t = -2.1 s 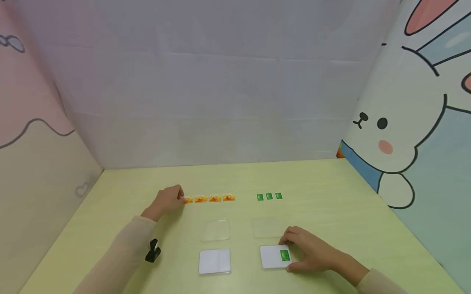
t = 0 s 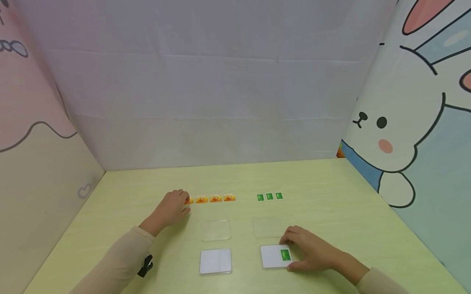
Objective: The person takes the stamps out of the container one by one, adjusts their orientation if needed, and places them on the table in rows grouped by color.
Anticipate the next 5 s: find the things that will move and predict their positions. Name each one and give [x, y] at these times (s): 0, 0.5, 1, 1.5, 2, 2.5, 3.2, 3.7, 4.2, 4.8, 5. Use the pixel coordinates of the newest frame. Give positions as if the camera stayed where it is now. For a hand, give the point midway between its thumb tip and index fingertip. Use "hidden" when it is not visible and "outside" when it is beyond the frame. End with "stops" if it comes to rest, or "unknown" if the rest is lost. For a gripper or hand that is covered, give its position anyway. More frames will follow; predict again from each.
left hand: [187, 206] [187, 206] [191, 206] [196, 207] [198, 209] [201, 210] [207, 212] [212, 215] [217, 218] [225, 222] [227, 224]

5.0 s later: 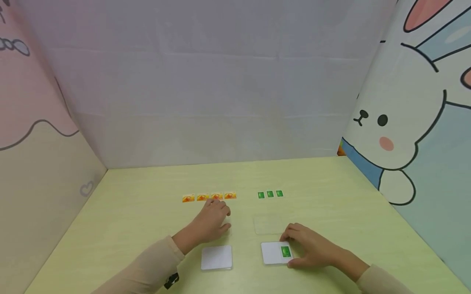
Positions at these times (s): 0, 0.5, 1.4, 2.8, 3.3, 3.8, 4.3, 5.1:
left hand: [228, 221] [236, 224] [260, 237] [278, 247] stops

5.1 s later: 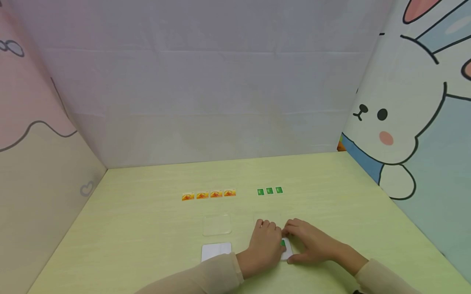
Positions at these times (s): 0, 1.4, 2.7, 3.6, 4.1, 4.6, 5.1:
green postage stamp: [283, 244] [281, 244] [279, 235] [274, 228] [269, 221] [266, 219] [264, 218]
left hand: [280, 243] [277, 242] [273, 231] [269, 223] [263, 217] stops

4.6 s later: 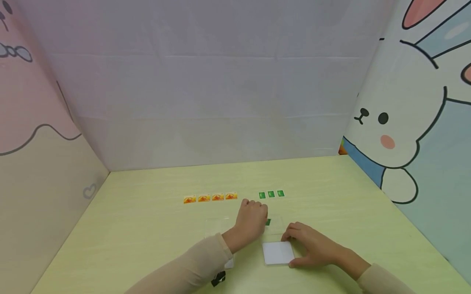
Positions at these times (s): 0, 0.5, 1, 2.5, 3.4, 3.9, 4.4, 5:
green postage stamp: [268, 222] [266, 221] [265, 218] [261, 209] [258, 204] [257, 203] stops
left hand: [264, 221] [263, 219] [263, 216] [258, 206] [254, 202] [253, 200] stops

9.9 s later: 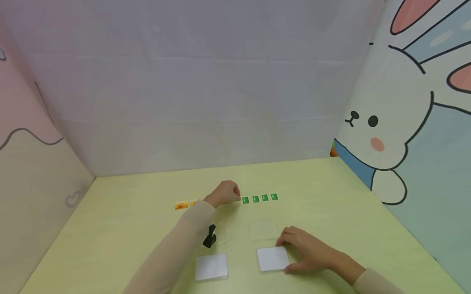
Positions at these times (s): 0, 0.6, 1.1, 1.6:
left hand: [238, 198] [238, 201] [235, 205] [229, 209]

